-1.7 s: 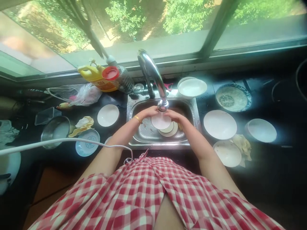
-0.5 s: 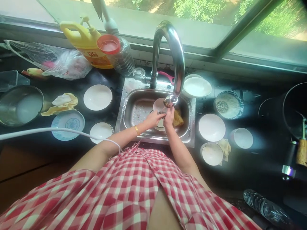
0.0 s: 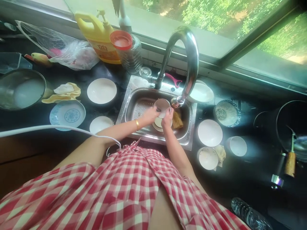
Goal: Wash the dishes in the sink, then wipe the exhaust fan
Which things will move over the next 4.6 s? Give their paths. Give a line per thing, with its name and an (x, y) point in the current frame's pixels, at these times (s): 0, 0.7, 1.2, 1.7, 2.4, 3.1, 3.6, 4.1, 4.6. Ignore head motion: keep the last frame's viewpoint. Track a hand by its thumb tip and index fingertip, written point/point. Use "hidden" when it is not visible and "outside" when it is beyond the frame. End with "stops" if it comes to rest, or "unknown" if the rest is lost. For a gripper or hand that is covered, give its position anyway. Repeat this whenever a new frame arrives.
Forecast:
small white bowl with blue pattern: (162, 107) (162, 107) (162, 109) (161, 109) (158, 112) (157, 110) (153, 109) (152, 108) (153, 111)
steel wool scourer: (158, 111) (160, 110) (159, 115) (157, 116) (153, 108) (159, 110) (154, 114) (151, 112) (157, 106)
left hand: (157, 117)/(161, 116) (158, 113)/(162, 112) (155, 117)/(160, 114) (154, 117)/(159, 113) (153, 112)/(155, 112) (155, 110)/(154, 108) (153, 103)/(154, 104) (153, 104)/(152, 103) (151, 103)/(150, 106)
right hand: (169, 109)/(170, 105) (168, 108)/(167, 104) (167, 107)/(167, 106) (166, 107)/(166, 105) (163, 108)/(162, 106) (165, 108)/(162, 108) (151, 110)/(150, 109) (150, 113)/(147, 110) (154, 109)/(152, 107)

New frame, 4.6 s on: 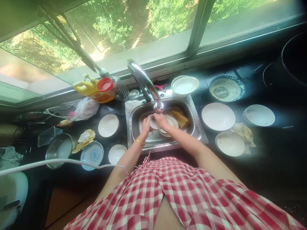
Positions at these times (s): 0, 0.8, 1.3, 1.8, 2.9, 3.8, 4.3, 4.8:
small white bowl with blue pattern: (154, 122) (155, 120) (154, 120) hidden (159, 117) (159, 116) (157, 114) (156, 109)
steel wool scourer: (153, 117) (155, 115) (153, 116) (150, 120) hidden hidden hidden (167, 111)
right hand: (154, 119)/(152, 119) (157, 115)/(156, 112) (152, 119)/(150, 118) (149, 118)/(147, 117) (161, 115)/(162, 110) (160, 109)/(156, 107) (161, 111)/(158, 110) (168, 109)/(165, 105)

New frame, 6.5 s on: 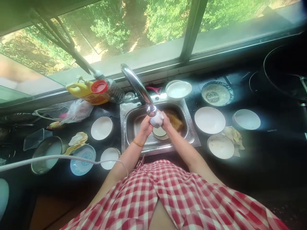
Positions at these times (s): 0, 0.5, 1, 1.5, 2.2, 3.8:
left hand: (153, 115)/(153, 114) (156, 115)/(157, 113) (147, 114)/(148, 114) (155, 126)/(157, 121) (151, 122)/(147, 114) (154, 117)/(155, 115)
right hand: (160, 109)/(155, 110) (160, 119)/(161, 112) (158, 117)/(154, 115) (157, 112)/(157, 109) (152, 121)/(152, 120) unknown

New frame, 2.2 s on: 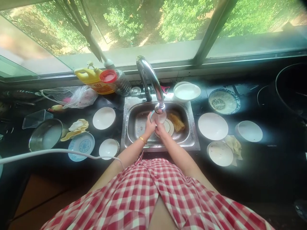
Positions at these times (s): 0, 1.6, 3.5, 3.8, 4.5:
left hand: (154, 120)/(151, 111) (159, 115)/(160, 113) (161, 120)/(160, 113) (161, 123)/(160, 114) (158, 124)/(158, 114)

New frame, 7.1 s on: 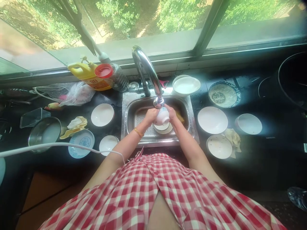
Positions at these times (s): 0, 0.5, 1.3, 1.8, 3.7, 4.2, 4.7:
left hand: (162, 108)/(160, 113) (160, 114)/(157, 115) (159, 116)/(159, 115) (159, 115)/(158, 115) (160, 111)/(158, 113) (159, 107)/(157, 111) (157, 107)/(159, 108)

